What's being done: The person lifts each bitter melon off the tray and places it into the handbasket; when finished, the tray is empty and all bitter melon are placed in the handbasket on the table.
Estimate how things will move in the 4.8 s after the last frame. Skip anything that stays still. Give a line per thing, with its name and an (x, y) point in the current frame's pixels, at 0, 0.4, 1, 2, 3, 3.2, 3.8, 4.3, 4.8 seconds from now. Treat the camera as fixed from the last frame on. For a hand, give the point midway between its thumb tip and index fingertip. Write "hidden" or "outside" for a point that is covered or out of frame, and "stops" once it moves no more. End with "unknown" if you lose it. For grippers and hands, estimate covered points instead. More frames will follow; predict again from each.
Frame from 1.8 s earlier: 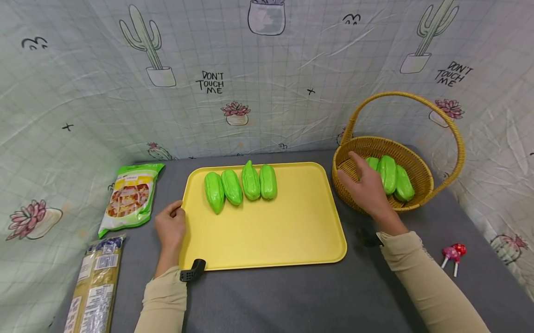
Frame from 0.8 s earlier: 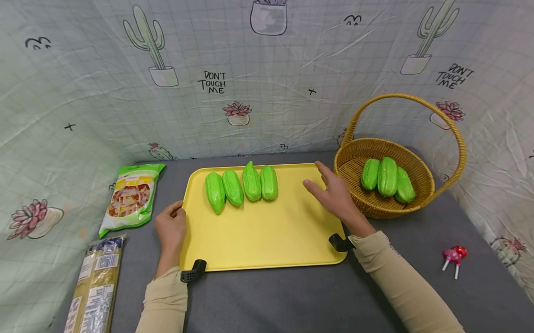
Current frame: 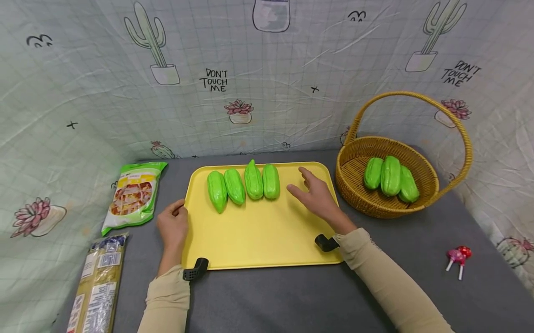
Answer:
green bitter melon: (271, 181) (271, 181) (271, 180) (274, 178) (284, 171) (286, 169) (298, 163) (319, 155) (329, 154)
right hand: (292, 176) (280, 181) (267, 180) (273, 177) (284, 172) (287, 170) (300, 164) (321, 158) (331, 156)

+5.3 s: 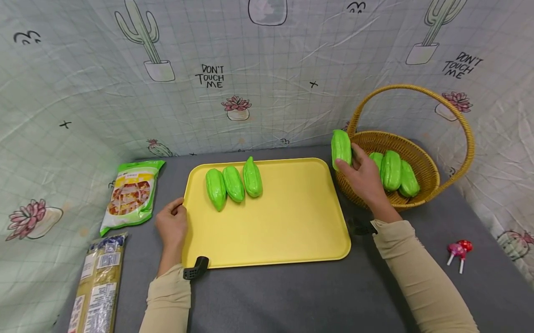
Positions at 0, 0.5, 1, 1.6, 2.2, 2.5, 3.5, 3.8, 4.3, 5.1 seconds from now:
green bitter melon: (341, 150) (345, 151) (349, 154) (352, 157) (352, 159) (351, 167) stops

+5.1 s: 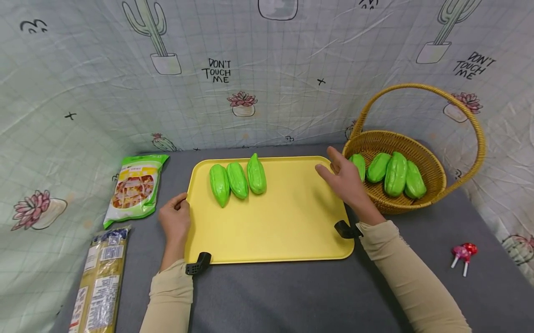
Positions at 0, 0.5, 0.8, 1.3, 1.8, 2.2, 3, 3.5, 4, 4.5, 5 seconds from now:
right hand: (322, 156) (302, 160) unknown

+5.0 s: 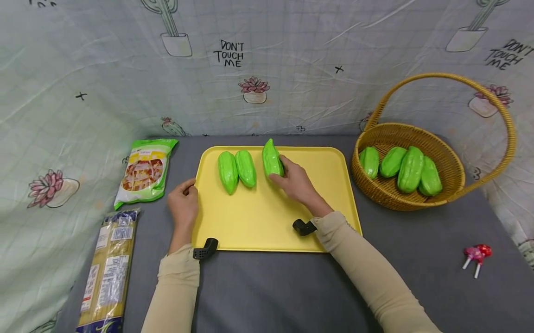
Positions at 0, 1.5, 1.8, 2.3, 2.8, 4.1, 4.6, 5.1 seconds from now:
green bitter melon with pointed tip: (272, 160) (289, 145) (298, 144) (320, 144) (345, 142) (386, 155) stops
right hand: (273, 164) (290, 150) (299, 149) (321, 149) (347, 148) (387, 157) stops

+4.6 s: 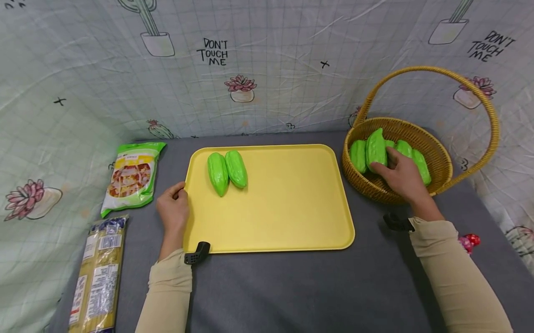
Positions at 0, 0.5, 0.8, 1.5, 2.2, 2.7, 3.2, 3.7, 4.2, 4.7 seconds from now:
right hand: (377, 153) (379, 152) (381, 152) (384, 144) (357, 147) (341, 148) (315, 155) (282, 162) (261, 171) (245, 176)

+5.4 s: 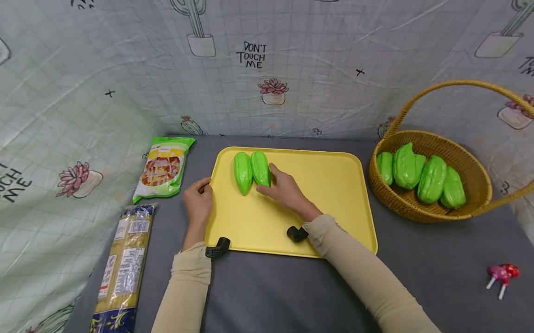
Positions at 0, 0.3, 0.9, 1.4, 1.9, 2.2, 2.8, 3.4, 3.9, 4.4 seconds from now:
green bitter melon: (260, 170) (261, 170) (262, 168) (282, 165) (285, 161) (287, 159) (296, 159) (313, 155) (330, 155) (346, 155)
right hand: (262, 175) (259, 174) (264, 172) (284, 171) (288, 168) (290, 166) (299, 166) (317, 164) (334, 164) (352, 162)

